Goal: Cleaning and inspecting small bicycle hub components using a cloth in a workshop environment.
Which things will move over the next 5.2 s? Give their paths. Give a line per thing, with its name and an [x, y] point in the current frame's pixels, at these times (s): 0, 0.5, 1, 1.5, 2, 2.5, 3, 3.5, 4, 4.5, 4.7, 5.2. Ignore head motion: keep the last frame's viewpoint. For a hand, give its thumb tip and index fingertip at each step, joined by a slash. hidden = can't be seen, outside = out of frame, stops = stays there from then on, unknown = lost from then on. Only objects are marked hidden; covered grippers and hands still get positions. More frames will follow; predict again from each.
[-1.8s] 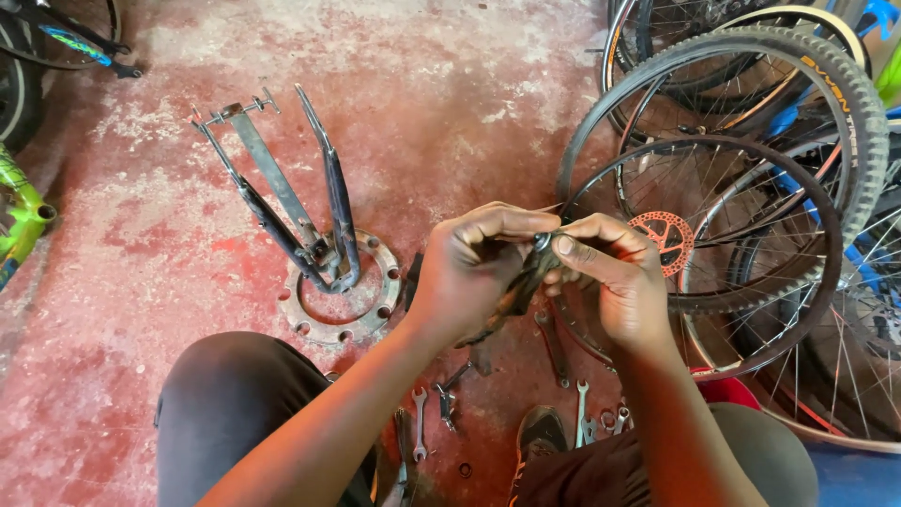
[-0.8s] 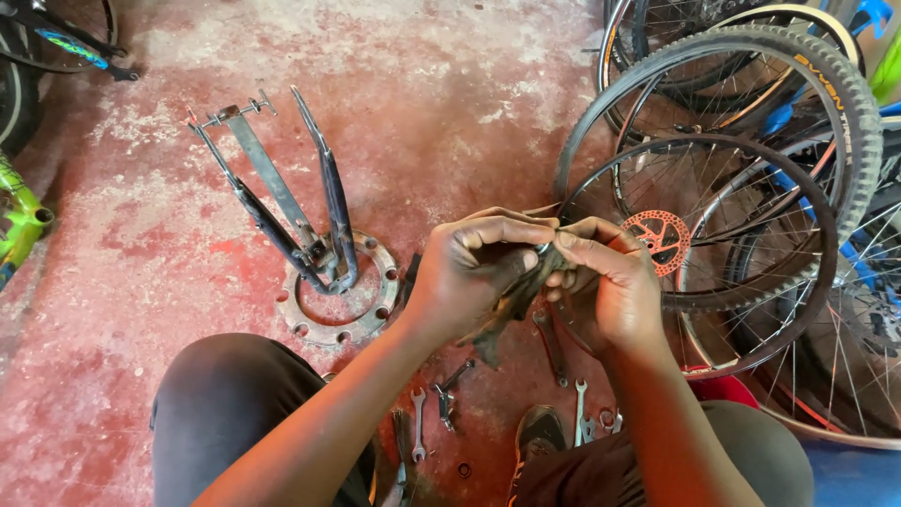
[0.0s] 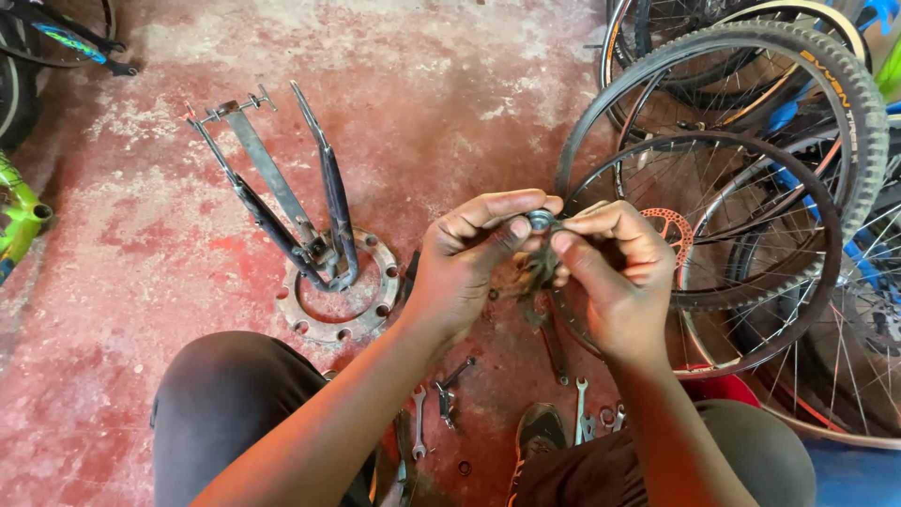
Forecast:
olive-green cleaning rag: [536, 266] [521, 289] [545, 258] [555, 241] [549, 238] [520, 270] [523, 268] [510, 280] [515, 281] stops
small steel hub cone nut: [539, 220] [542, 228] [533, 226] [532, 216] [521, 209] [535, 214] [536, 215] [533, 219] [521, 236] [532, 218] [531, 224] [536, 224]
left hand: [531, 218]/[539, 192] [544, 243]/[555, 216] [530, 237]/[545, 211] [529, 226]/[533, 196] [521, 219]/[524, 188] [535, 227]/[531, 194] [534, 237]/[527, 206] [535, 232]/[532, 207] [519, 247]/[528, 223] [537, 230]/[536, 213] [535, 237]/[530, 213] [540, 238]/[528, 206]
right hand: [557, 234]/[568, 230] [551, 235]/[558, 235] [573, 230]/[580, 225] [590, 228]/[592, 223] [544, 231]/[562, 217] [545, 243]/[556, 227] [545, 235]/[554, 214] [542, 237]/[544, 245] [528, 247]/[536, 240] [550, 230]/[546, 235] [548, 231]/[546, 236] [556, 227]/[554, 240]

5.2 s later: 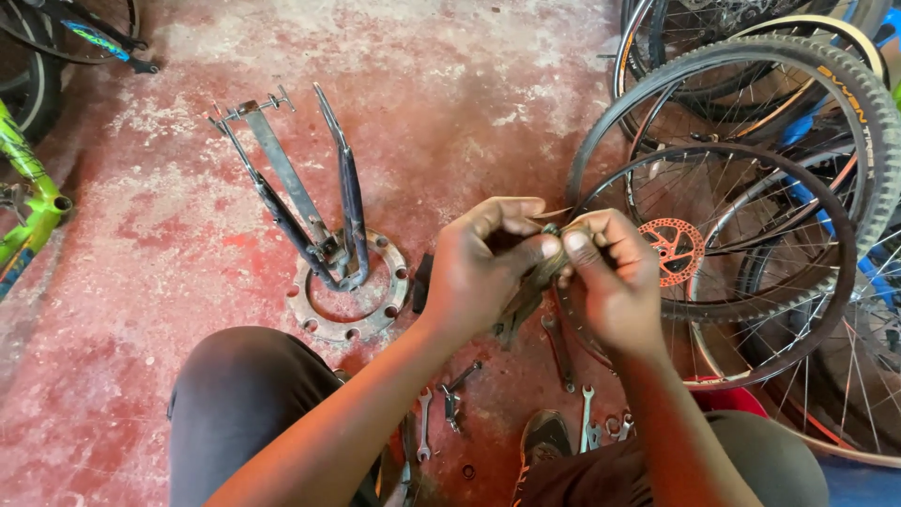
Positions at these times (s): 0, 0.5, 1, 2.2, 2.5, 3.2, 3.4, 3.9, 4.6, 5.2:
olive-green cleaning rag: [529, 286] [539, 274] [535, 283] [547, 287] [539, 267] [542, 299] [552, 266] [579, 239] [571, 237] [546, 286]
left hand: [554, 244]/[543, 211] [552, 234]/[547, 216] [545, 252]/[562, 231] [564, 238]/[560, 217] [560, 232]/[557, 207] [536, 268]/[538, 252] [554, 243]/[554, 201] [560, 239]/[569, 193] [552, 250]/[548, 193] [530, 305]/[558, 225]
right hand: [570, 233]/[567, 246] [563, 231]/[555, 243] [555, 245]/[560, 246] [582, 229]/[575, 233] [561, 237]/[560, 224] [554, 254]/[548, 250] [574, 237]/[577, 225] [572, 236]/[574, 223] [566, 240]/[568, 231] [539, 258]/[548, 255]

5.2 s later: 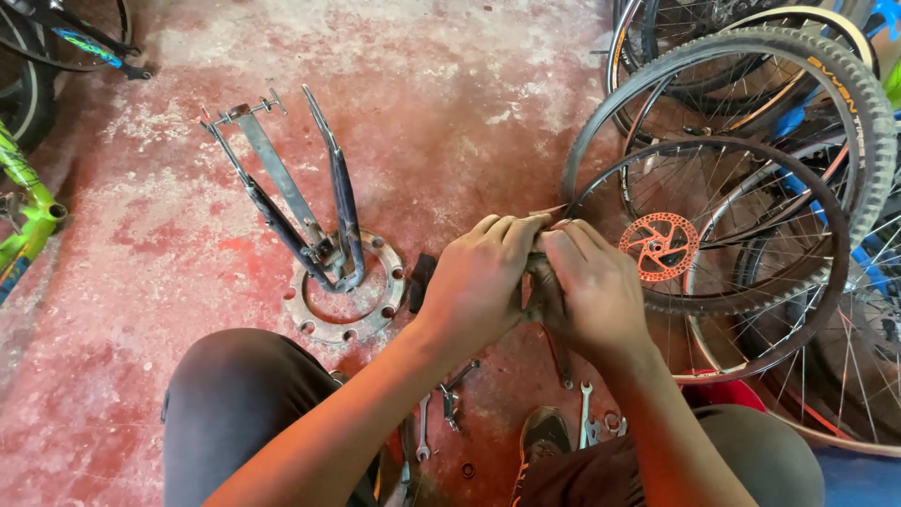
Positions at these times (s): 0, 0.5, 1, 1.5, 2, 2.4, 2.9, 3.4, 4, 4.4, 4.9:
olive-green cleaning rag: [535, 282] [544, 249] [555, 239] [518, 266] [553, 237] [543, 270] [553, 236] [540, 268] [565, 237] [527, 278] [567, 229]
left hand: [520, 301]/[545, 221] [539, 232]/[532, 216] [535, 248]/[545, 201] [527, 230]/[510, 197] [534, 247]/[538, 209] [540, 246]/[523, 187] [535, 233]/[526, 201] [541, 242]/[539, 201] [542, 228]/[562, 209] [523, 239]/[548, 208] [539, 244]/[534, 184]
right hand: [526, 254]/[536, 251] [556, 234]/[556, 226] [553, 235]/[558, 223] [544, 230]/[549, 216] [548, 237]/[554, 222] [562, 223]/[567, 212] [556, 231]/[572, 217] [545, 246]/[562, 230] [551, 238]/[563, 224] [540, 242]/[550, 230] [566, 229]/[575, 215]

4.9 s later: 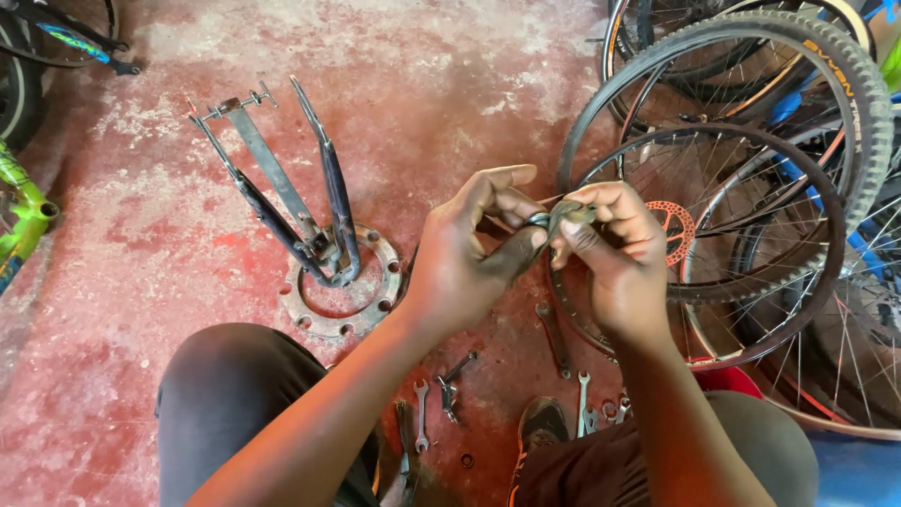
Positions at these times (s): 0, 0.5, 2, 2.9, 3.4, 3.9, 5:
olive-green cleaning rag: [566, 218] [559, 218] [519, 221] [536, 250] [537, 241] [539, 231] [578, 173]
small steel hub cone nut: [539, 220] [539, 235] hidden hidden [465, 325] stops
left hand: [538, 234]/[532, 173] [531, 244]/[542, 222] [465, 325]/[469, 318] [504, 282]/[500, 271] [494, 280]/[492, 272] [494, 286]/[490, 280] [569, 161]/[566, 172]
right hand: [565, 219]/[574, 204] [578, 207]/[585, 205] [538, 217]/[542, 204] [549, 241]/[559, 228] [549, 238]/[556, 226] [551, 224]/[560, 212] [601, 172]/[612, 138]

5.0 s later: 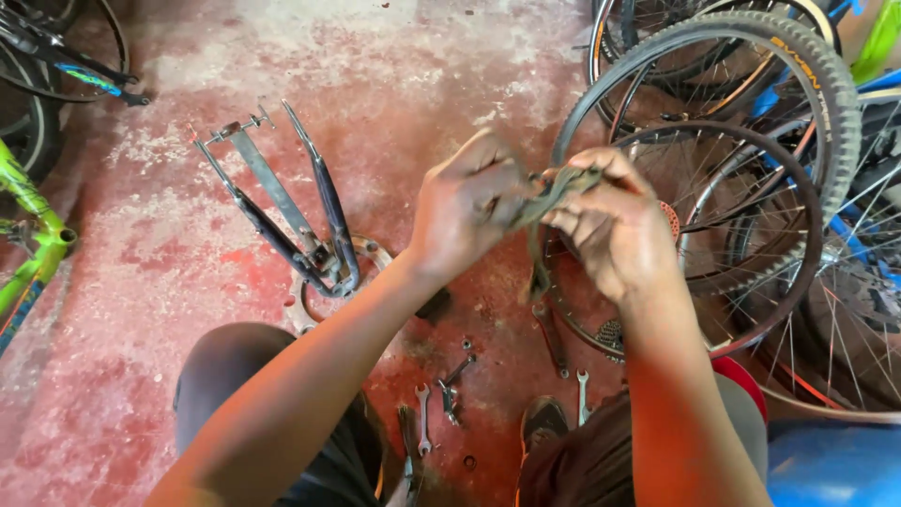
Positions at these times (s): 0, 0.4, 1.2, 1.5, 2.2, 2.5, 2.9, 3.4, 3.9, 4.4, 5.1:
olive-green cleaning rag: [549, 196] [527, 199] [513, 206] [522, 210] [527, 216] [521, 207] [528, 218] [527, 201] [506, 202] [531, 204] [522, 202]
silver hub dust cap ring: hidden [518, 193] [535, 185] hidden hidden hidden hidden hidden hidden [510, 184] [507, 187]
left hand: [538, 186]/[535, 196] [500, 182]/[493, 204] [493, 178]/[507, 186] [510, 198]/[514, 195] [507, 200]/[516, 208] [503, 191]/[508, 193] [522, 201]/[522, 201] [498, 201]/[512, 217] [496, 185]/[494, 186] [499, 177]/[503, 184] [513, 186]/[515, 191]
right hand: [572, 193]/[580, 162] [536, 202]/[559, 181] [546, 193]/[557, 177] [526, 207]/[538, 188] [544, 187]/[546, 174] [513, 196]/[516, 182] [541, 188]/[530, 192] [528, 191]/[529, 168] [528, 182]/[520, 175] [554, 173]/[538, 188] [528, 179]/[530, 194]

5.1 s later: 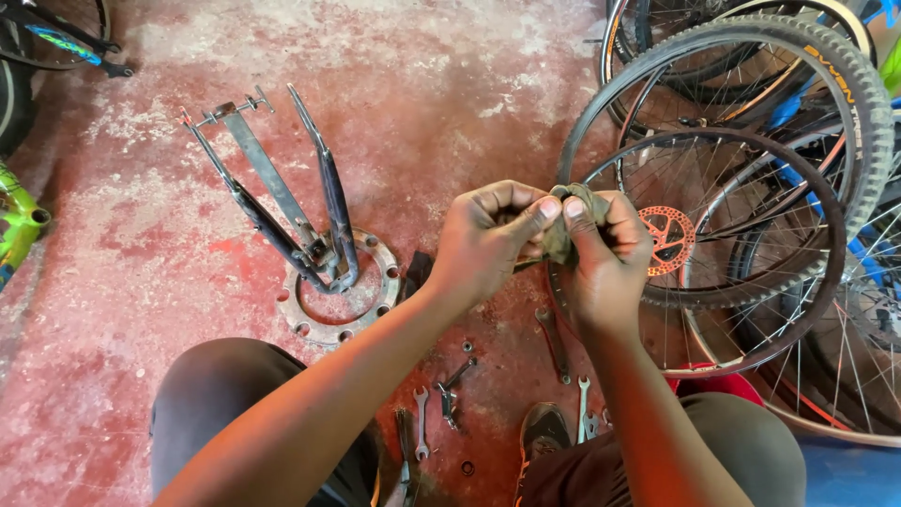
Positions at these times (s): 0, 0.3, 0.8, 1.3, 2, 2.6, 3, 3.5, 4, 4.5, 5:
olive-green cleaning rag: [565, 221] [560, 227] [590, 226] [555, 238] [537, 187] [529, 188] [544, 206] [554, 205] [544, 230] [553, 240] [558, 251]
silver hub dust cap ring: [545, 202] [544, 204] [542, 206] [561, 214] [526, 144] [517, 134] [490, 136] [533, 170] [548, 180] [558, 200] hidden
left hand: [555, 203]/[555, 207] [546, 216]/[543, 219] [532, 199]/[528, 204] [552, 210]/[550, 210] [512, 144]/[519, 148] [503, 134]/[508, 140] [482, 131]/[485, 140] [524, 171]/[524, 175] [537, 183]/[534, 187] [552, 213]/[547, 214] [552, 208]/[543, 215]
right hand: [574, 196]/[574, 213] [562, 196]/[564, 208] [620, 203]/[616, 177] [566, 218]/[568, 212] [521, 270]/[521, 249] [544, 219]/[530, 220] [612, 183]/[582, 210] [600, 200]/[594, 180] [549, 206]/[559, 184] [567, 215]/[581, 209] [578, 210]/[583, 214]

